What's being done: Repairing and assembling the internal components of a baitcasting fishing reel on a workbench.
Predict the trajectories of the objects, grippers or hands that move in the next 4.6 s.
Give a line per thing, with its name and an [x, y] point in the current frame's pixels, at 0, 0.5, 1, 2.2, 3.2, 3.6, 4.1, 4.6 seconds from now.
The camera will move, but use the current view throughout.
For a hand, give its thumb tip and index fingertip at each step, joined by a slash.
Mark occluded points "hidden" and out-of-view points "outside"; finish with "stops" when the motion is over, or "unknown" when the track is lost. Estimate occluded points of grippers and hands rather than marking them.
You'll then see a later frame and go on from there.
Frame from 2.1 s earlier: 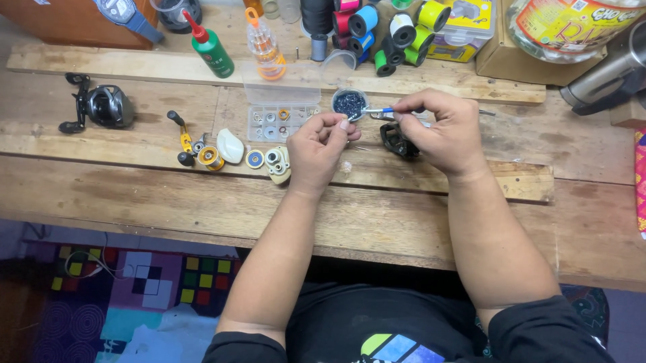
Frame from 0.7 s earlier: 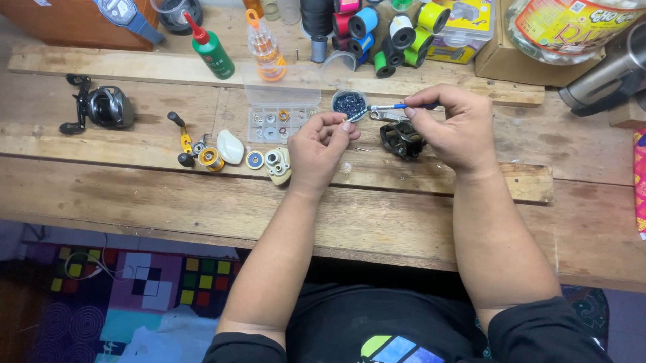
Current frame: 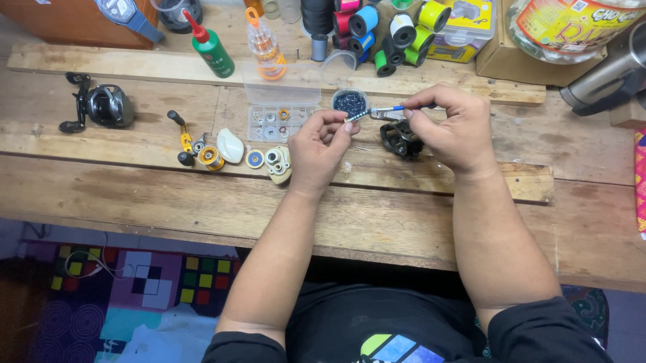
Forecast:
small blue-handled brush: [403, 108] [405, 109] [397, 114] [404, 88] [389, 97] [393, 97] [392, 115] [397, 113]
silver worm shaft with gear end: [356, 117] [359, 117] [359, 119] [368, 122] [373, 122] [363, 119] [358, 114] [358, 116]
left hand: [348, 126]/[346, 116] [348, 127]/[346, 116] [348, 128]/[346, 116] [355, 128]/[359, 123] [362, 132]/[361, 118] [354, 130]/[351, 117] [348, 123]/[344, 112] [348, 124]/[345, 114]
right hand: [409, 111]/[406, 103] [413, 111]/[410, 104] [405, 116]/[402, 111] [413, 96]/[405, 86] [391, 113]/[388, 92] [400, 101]/[393, 88] [400, 118]/[393, 110] [404, 117]/[397, 110]

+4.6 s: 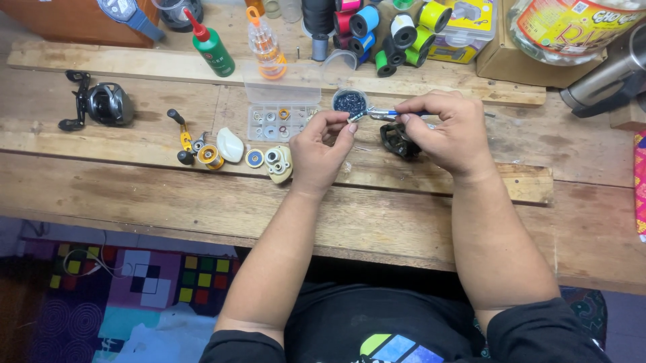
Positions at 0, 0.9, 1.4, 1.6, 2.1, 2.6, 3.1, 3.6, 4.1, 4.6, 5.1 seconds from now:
small blue-handled brush: [397, 113] [388, 117] [387, 118] [399, 113] [400, 111] [387, 116] [410, 101] [395, 97] [370, 104] [357, 106] [354, 105]
silver worm shaft with gear end: [358, 116] [357, 117] [357, 117] [357, 118] [358, 116] [357, 116] [356, 111] [331, 104] [331, 102] [330, 102] [339, 102]
left hand: [349, 124]/[345, 114] [346, 125]/[344, 115] [350, 125]/[349, 117] [351, 124]/[349, 116] [351, 123]/[349, 117] [345, 123]/[349, 119] [343, 122]/[344, 116] [324, 117]/[324, 112] [321, 117]/[323, 111] [321, 116]/[323, 112] [331, 117]/[329, 111]
right hand: [404, 117]/[397, 110] [399, 120]/[392, 113] [396, 121]/[389, 116] [404, 114]/[397, 108] [405, 114]/[398, 106] [396, 119]/[389, 111] [414, 108]/[406, 91] [410, 90]/[411, 99] [379, 108]/[382, 107] [364, 107]/[367, 109] [380, 105]/[381, 97]

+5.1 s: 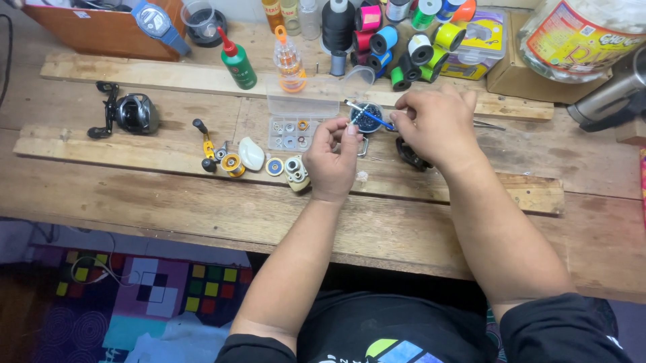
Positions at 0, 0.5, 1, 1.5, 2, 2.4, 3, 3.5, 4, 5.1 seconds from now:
silver worm shaft with gear end: [358, 114] [396, 130] [408, 136] [420, 135] [408, 132] [453, 116] [465, 127] [459, 132] [452, 142] [469, 131]
black reel frame with brass shaft: [412, 154] [412, 154] [412, 154] [412, 154] [412, 154] [412, 154] [417, 150] [409, 143] [407, 142] [404, 141]
left hand: [350, 128]/[349, 122] [387, 140]/[384, 131] [406, 148]/[402, 140] [414, 143]/[415, 139] [416, 145]/[420, 141] [421, 156]/[422, 136] [412, 164]/[426, 134] [407, 152]/[416, 128] [401, 148]/[413, 125] [400, 152]/[400, 127]
right hand: [397, 118]/[398, 109] [452, 129]/[451, 125] [413, 151]/[412, 144] [403, 150]/[405, 146] [409, 145]/[411, 135] [460, 128]/[467, 115] [475, 132]/[475, 121] [473, 137]/[474, 124] [467, 143]/[469, 131] [485, 136]/[485, 123]

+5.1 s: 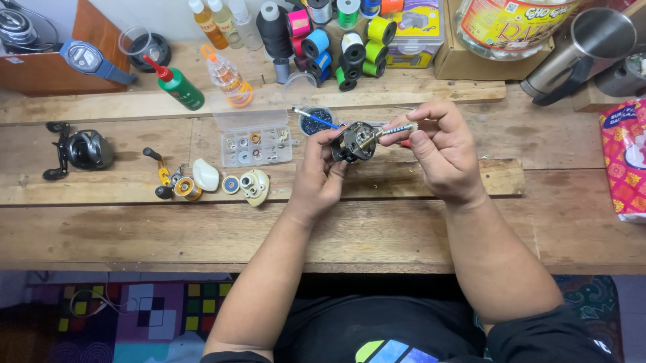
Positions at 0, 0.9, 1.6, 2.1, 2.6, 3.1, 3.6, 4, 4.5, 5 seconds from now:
silver worm shaft with gear end: [399, 129] [373, 151] [397, 144] [374, 159] [372, 160] [410, 138] [406, 107] [408, 107] [398, 112] [394, 113]
black reel frame with brass shaft: [354, 142] [356, 145] [354, 144] [353, 145] [352, 145] [354, 145] [387, 164] [388, 158] [381, 158] [378, 160]
left hand: [345, 157]/[338, 132] [350, 160]/[342, 135] [347, 158]/[340, 134] [347, 159]/[339, 136] [347, 158]/[337, 135] [347, 160]/[338, 136] [378, 177]/[372, 150] [373, 170]/[373, 136] [380, 174]/[374, 159] [373, 171]/[379, 162]
right hand: [414, 132]/[413, 119] [383, 149]/[381, 138] [413, 140]/[410, 131] [388, 155]/[384, 147] [389, 154]/[383, 146] [426, 142]/[425, 128] [419, 117]/[414, 111] [420, 115]/[415, 108] [412, 121]/[411, 111] [408, 122]/[407, 111]

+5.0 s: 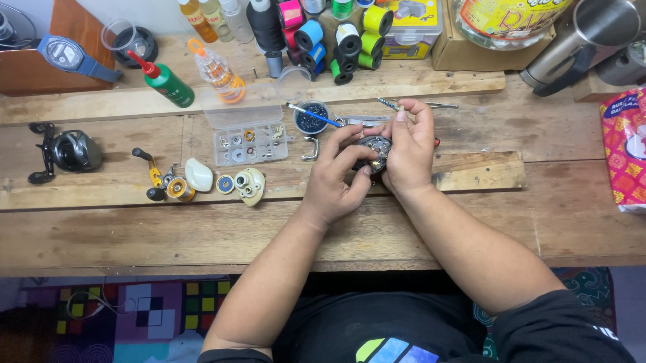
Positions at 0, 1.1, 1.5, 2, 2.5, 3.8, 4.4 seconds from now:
left hand: [368, 166]/[374, 156] [365, 164]/[375, 151] [369, 166]/[375, 153] [370, 167]/[372, 151] [366, 164]/[374, 153] [372, 166]/[375, 154] [374, 172]/[364, 141]

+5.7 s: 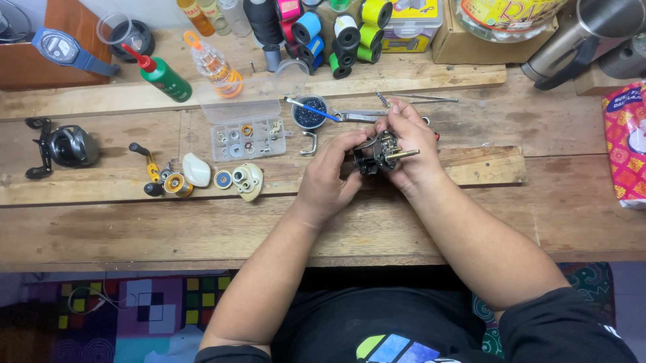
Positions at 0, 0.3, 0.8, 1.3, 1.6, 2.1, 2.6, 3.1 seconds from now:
silver worm shaft with gear end: [384, 101] [400, 84] [379, 115] [377, 117] [372, 125] [369, 128] [365, 131] [362, 134]
black reel frame with brass shaft: [376, 154] [360, 144] [341, 134] [343, 134] stops
left hand: [366, 163]/[366, 138] [350, 156]/[347, 131] [333, 147]/[328, 120] [334, 147]/[330, 119] [334, 148]/[330, 120] stops
right hand: [396, 107]/[389, 104] [418, 90]/[413, 83] [394, 110]/[389, 98] [390, 112]/[385, 104] [387, 118]/[384, 110] [382, 121]/[380, 114] [376, 124]/[374, 119] [369, 130]/[368, 125]

